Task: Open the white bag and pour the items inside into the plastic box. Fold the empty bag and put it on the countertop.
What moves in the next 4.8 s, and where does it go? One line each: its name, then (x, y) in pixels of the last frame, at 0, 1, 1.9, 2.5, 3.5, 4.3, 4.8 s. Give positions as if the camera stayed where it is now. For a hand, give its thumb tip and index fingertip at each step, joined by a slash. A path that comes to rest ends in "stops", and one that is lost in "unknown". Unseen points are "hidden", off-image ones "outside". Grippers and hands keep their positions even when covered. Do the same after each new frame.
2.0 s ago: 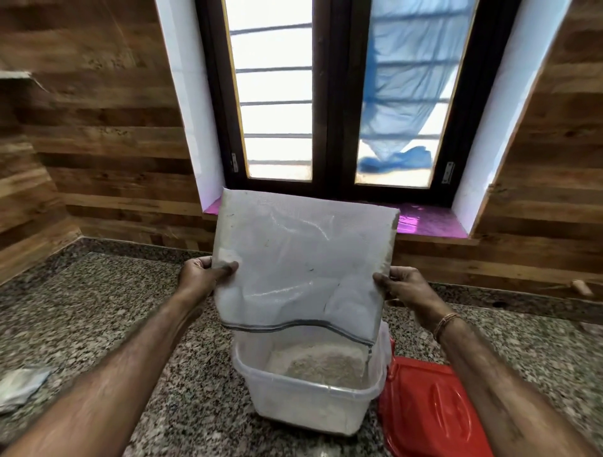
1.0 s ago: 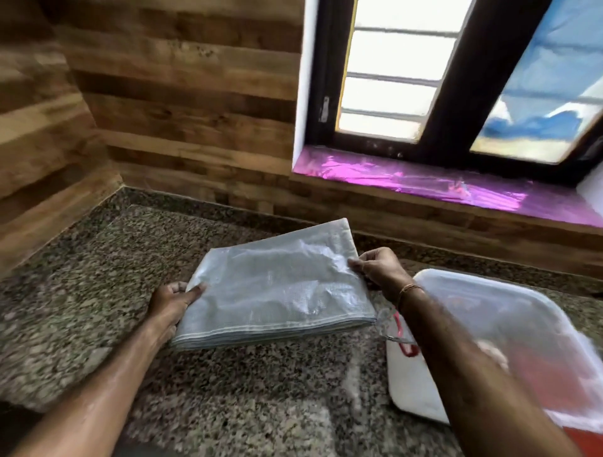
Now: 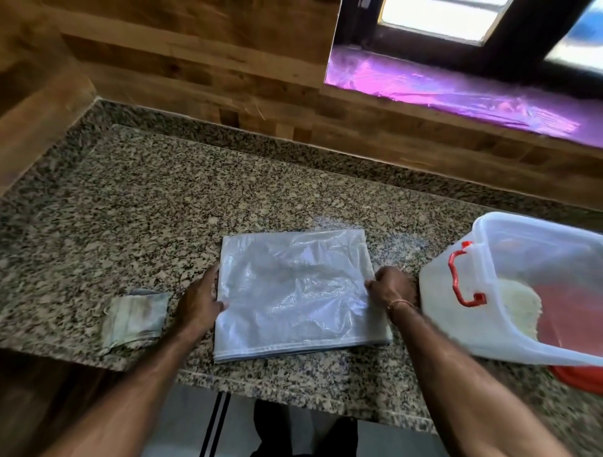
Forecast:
white plastic bag: (300, 294) (251, 274) stops
clear plastic box: (518, 292) (518, 292) (518, 292) (536, 294) (517, 338) (522, 341) (512, 340)
red box lid: (579, 377) (579, 377) (593, 342) outside (597, 285) (601, 292) (585, 288)
left hand: (228, 305)/(216, 263) outside outside outside (538, 245)/(482, 219) (562, 257)/(487, 250) (526, 256)/(471, 239)
right hand: (366, 282)/(374, 284) outside outside outside outside outside outside

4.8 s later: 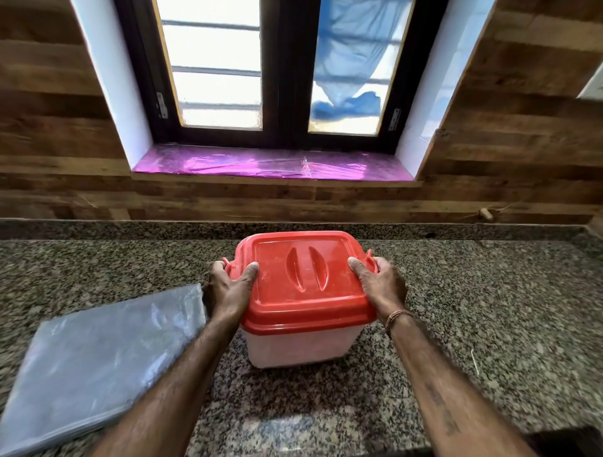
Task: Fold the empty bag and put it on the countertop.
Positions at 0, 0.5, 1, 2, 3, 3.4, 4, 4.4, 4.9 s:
white plastic bag: (102, 363) (102, 363) (102, 363) (102, 363) (102, 363) (153, 357) (173, 372) (200, 380) (204, 377)
clear plastic box: (303, 343) (302, 345) (303, 327) (291, 263) (300, 250) stops
red box lid: (304, 278) (306, 277) (304, 264) (293, 207) (298, 203) stops
left hand: (255, 264)/(227, 262) (254, 263)/(231, 258) (264, 250)/(232, 243) (260, 192)/(238, 189) (103, 361)/(52, 354) (89, 401)/(52, 381) (96, 371)/(80, 348) (106, 355)/(91, 365) (115, 361)/(109, 370)
right hand: (349, 254)/(362, 262) (359, 256)/(375, 245) (346, 243)/(357, 243) (329, 194)/(343, 194) (182, 361)/(213, 336) (166, 364)/(176, 368) (167, 372)/(163, 381) (206, 367)/(207, 368) (220, 353)/(218, 359)

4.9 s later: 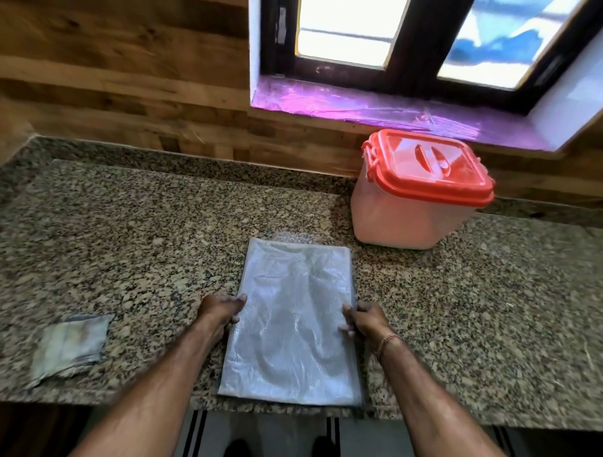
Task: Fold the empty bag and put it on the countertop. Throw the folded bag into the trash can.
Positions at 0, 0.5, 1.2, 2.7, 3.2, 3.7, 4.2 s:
white plastic bag: (295, 320) (285, 255) (278, 317) (285, 306) (209, 312) outside outside
left hand: (245, 301)/(239, 308) (263, 256)/(260, 269) (285, 377)/(276, 391) (325, 317)/(322, 323) (220, 415)/(219, 432) outside outside
right hand: (345, 308)/(346, 315) (383, 234)/(380, 250) (379, 329)/(390, 338) (389, 293)/(383, 304) (304, 355)/(326, 380) outside outside

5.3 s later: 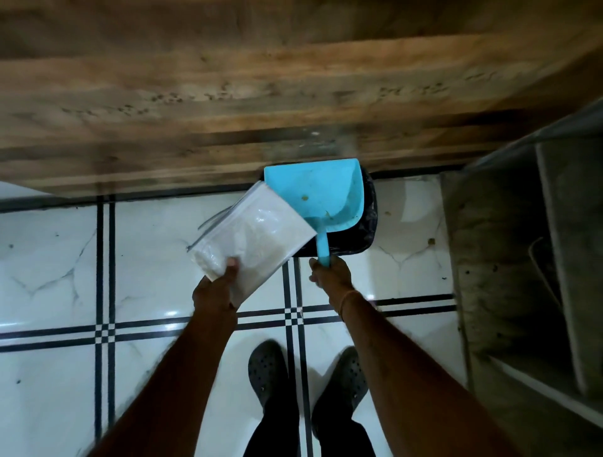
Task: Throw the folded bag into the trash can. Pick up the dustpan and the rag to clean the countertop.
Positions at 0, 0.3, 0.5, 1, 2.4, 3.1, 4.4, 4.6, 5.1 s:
white plastic bag: (253, 240) (255, 231) (274, 211) (301, 208) hidden outside hidden hidden hidden
blue dustpan: (318, 196) (401, 215) (422, 226) (392, 249) outside outside outside outside hidden
left hand: (240, 253)/(233, 262) (245, 241)/(240, 259) (273, 218)/(265, 232) (303, 228)/(299, 225) unknown
right hand: (310, 261)/(316, 265) (389, 286)/(394, 302) (420, 294)/(421, 307) (406, 307)/(400, 323) unknown

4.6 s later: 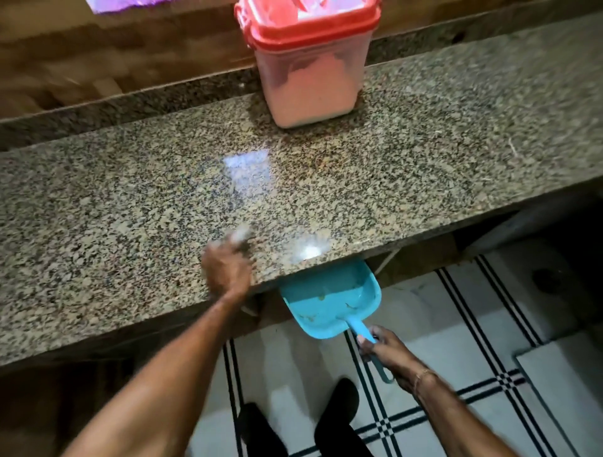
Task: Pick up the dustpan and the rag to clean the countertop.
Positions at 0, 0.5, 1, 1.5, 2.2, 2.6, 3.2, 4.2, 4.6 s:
blue dustpan: (332, 299) (359, 291) (363, 283) (377, 282) (395, 283) (437, 276) (474, 266) (526, 239) (516, 242)
small pale rag: (236, 237) (312, 219) (318, 179) (330, 164) (402, 169) (400, 154) (463, 149) (483, 102) (552, 157)
left hand: (241, 243)/(230, 244) (311, 237)/(305, 214) (323, 196)/(319, 186) (332, 183)/(336, 170) (397, 185)/(400, 178) (393, 169)/(388, 163) (461, 167)/(451, 170) (475, 111)/(460, 113) (538, 174)/(543, 179)
right hand: (360, 339)/(361, 343) (383, 332)/(381, 333) (376, 321)/(377, 325) (396, 327)/(397, 328) (413, 327)/(414, 335) (454, 328)/(454, 333) (508, 317)/(505, 320) (551, 279)/(548, 282) (541, 279)/(538, 285)

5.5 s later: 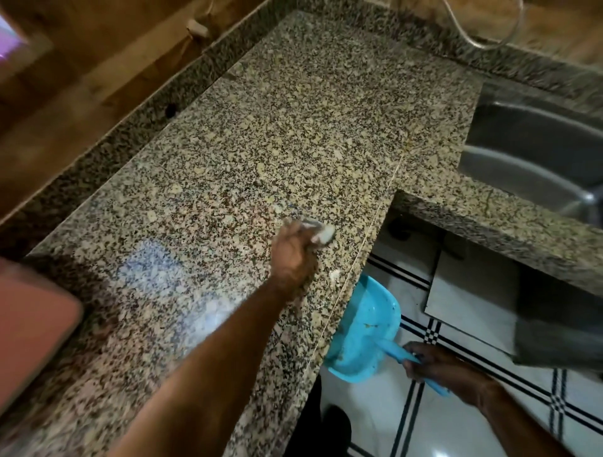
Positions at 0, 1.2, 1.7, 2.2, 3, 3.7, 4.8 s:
blue dustpan: (366, 330) outside outside outside outside outside outside
small pale rag: (316, 232) (256, 444) outside outside outside outside outside
left hand: (310, 237)/(316, 230) (258, 451)/(264, 421) outside outside outside outside outside
right hand: (402, 369)/(403, 369) outside outside outside outside outside outside

